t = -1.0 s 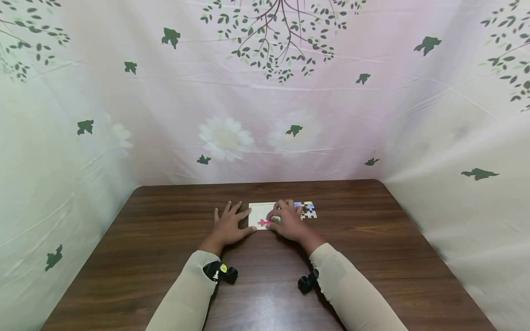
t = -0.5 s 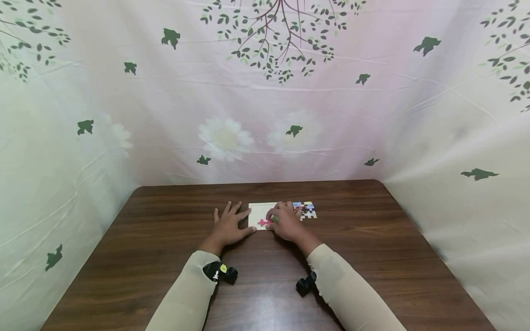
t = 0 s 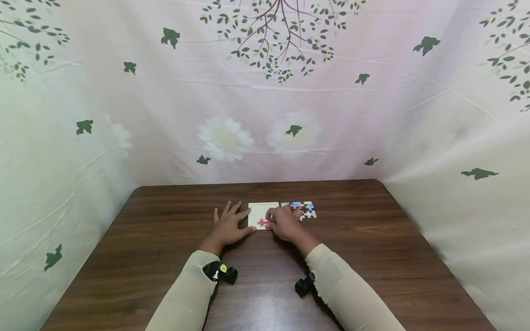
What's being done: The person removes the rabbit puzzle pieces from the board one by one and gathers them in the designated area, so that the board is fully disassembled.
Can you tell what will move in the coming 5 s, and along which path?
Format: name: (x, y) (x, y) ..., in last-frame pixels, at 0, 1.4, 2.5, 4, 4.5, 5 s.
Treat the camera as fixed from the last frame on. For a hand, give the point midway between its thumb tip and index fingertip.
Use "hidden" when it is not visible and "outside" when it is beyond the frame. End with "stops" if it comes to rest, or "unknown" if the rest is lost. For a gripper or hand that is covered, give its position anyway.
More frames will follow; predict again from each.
pink puzzle piece: (263, 222) (263, 221) (283, 221) (302, 223) stops
right hand: (270, 226) (271, 225) (289, 225) (312, 226) stops

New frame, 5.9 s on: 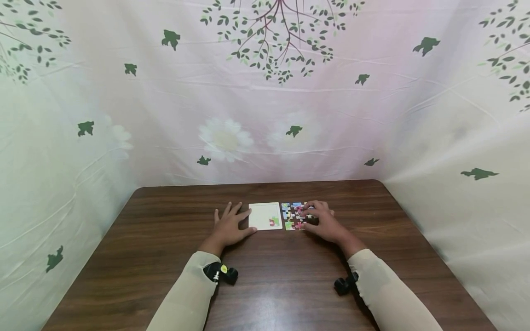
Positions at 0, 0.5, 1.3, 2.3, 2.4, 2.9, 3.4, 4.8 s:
green and pink corner puzzle piece: (274, 222) (274, 222) (274, 222) (274, 221) (274, 221) (273, 221) (274, 220) (298, 219)
right hand: (305, 224) (295, 222) (277, 224) (280, 224) (280, 224) (279, 224) (280, 223) (304, 223)

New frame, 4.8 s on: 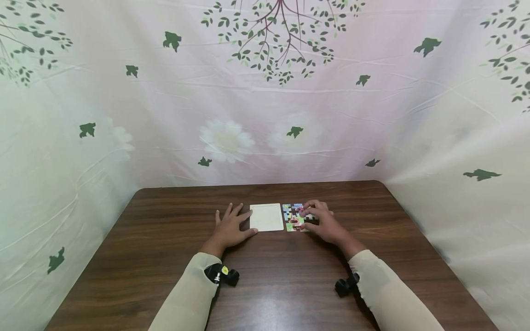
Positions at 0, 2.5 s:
green and pink corner puzzle piece: (299, 221) (315, 226)
right hand: (305, 224) (323, 228)

